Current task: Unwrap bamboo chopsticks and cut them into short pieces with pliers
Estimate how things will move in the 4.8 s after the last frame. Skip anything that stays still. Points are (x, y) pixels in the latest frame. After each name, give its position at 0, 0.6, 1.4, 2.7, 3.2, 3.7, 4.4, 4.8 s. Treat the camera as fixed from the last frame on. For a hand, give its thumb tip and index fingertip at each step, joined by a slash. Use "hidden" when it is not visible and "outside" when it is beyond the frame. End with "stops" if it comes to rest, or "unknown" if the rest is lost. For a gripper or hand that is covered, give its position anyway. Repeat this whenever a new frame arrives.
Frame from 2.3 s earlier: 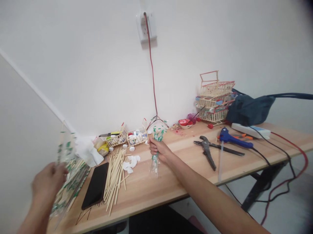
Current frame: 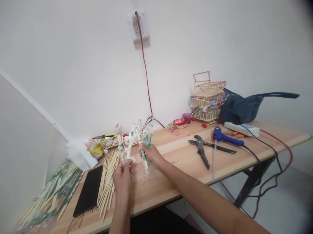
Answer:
bundle of green-printed clear plastic wrappers: (146, 151) (141, 167) (150, 151) (142, 164) (145, 161) (150, 152) (151, 147) (147, 155)
bunch of wrapped bamboo chopsticks: (130, 151) (94, 150) hidden (121, 151) (69, 160) (102, 149) (145, 159) (141, 149)
left hand: (131, 158)/(133, 161) (102, 145)/(100, 153) unknown
right hand: (138, 142)/(140, 151) (128, 166)/(135, 172) (139, 142)/(141, 146) (131, 157)/(135, 168) (132, 158)/(139, 164) (138, 145)/(137, 147) (145, 136)/(145, 144) (138, 144)/(138, 153)

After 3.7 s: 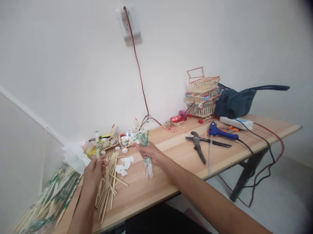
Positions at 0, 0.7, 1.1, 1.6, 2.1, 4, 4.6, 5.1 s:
bundle of green-printed clear plastic wrappers: (146, 151) (148, 147) (144, 154) (141, 165) (144, 158) (147, 150) (153, 145) (144, 152)
bunch of wrapped bamboo chopsticks: (98, 152) (142, 159) (137, 149) (108, 154) (105, 173) hidden hidden hidden
bunch of wrapped bamboo chopsticks: hidden hidden hidden hidden hidden (42, 180) (143, 159) (132, 156)
left hand: (109, 158)/(110, 158) (145, 168)/(146, 179) (138, 156)/(139, 163) (106, 148)/(104, 153) (103, 153)/(102, 158) (57, 184)/(54, 195) (145, 173)/(145, 180) (133, 160)/(134, 164)
right hand: (134, 145)/(134, 147) (141, 136)/(141, 143) (134, 144)/(135, 153) (128, 164)/(134, 170) (131, 149)/(136, 156) (139, 139)/(139, 145) (146, 132)/(144, 139) (135, 143)/(136, 153)

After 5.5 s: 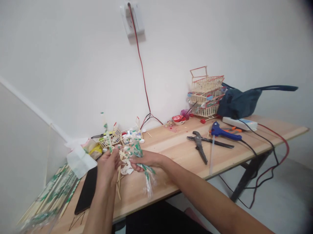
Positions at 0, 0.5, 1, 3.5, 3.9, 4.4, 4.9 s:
bundle of green-printed clear plastic wrappers: (141, 162) (144, 156) (150, 146) (141, 154) (123, 153) (127, 151) (132, 159)
bunch of wrapped bamboo chopsticks: (112, 148) (121, 150) (128, 152) hidden hidden hidden hidden
right hand: (129, 162)/(135, 168) (133, 152)/(138, 158) (141, 135)/(140, 138) unknown

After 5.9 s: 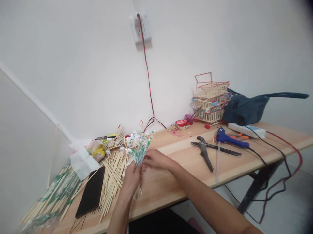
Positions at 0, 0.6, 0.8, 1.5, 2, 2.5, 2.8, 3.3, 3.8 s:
bundle of green-printed clear plastic wrappers: (138, 158) (148, 161) (148, 163) (149, 164) (150, 167) (147, 171) (150, 171) (149, 172) (148, 169)
left hand: (142, 162)/(141, 168) (148, 169)/(152, 165) (149, 168)/(148, 158) (153, 166)/(155, 166) (151, 166)/(150, 169) (149, 169)/(143, 171) (147, 168)/(149, 167) (144, 167)/(148, 167) (143, 168)/(146, 168)
right hand: (144, 163)/(143, 168) (148, 163)/(144, 161) (152, 163)/(151, 168) (149, 151)/(146, 153) (151, 163)/(149, 165) (147, 168)/(148, 168) (151, 167)/(149, 170) (149, 164)/(146, 163) (152, 157)/(152, 160)

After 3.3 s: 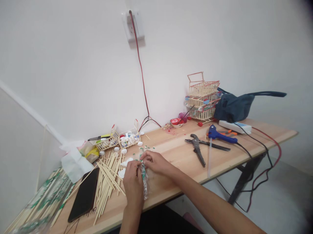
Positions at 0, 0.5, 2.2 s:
left hand: (139, 166)/(143, 166) (139, 167)/(141, 167) (127, 170)/(128, 179)
right hand: (144, 163)/(141, 162) (148, 155)/(147, 158) (144, 150)/(149, 154)

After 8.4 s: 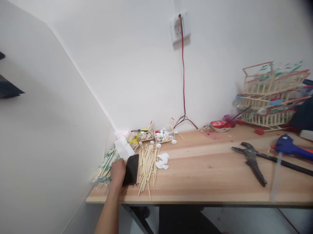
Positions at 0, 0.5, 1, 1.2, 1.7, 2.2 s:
left hand: (124, 162)/(125, 166) (143, 171)/(144, 172) (140, 165)/(141, 168) (136, 164)/(138, 165) (137, 165)/(141, 162) (137, 164)/(139, 160)

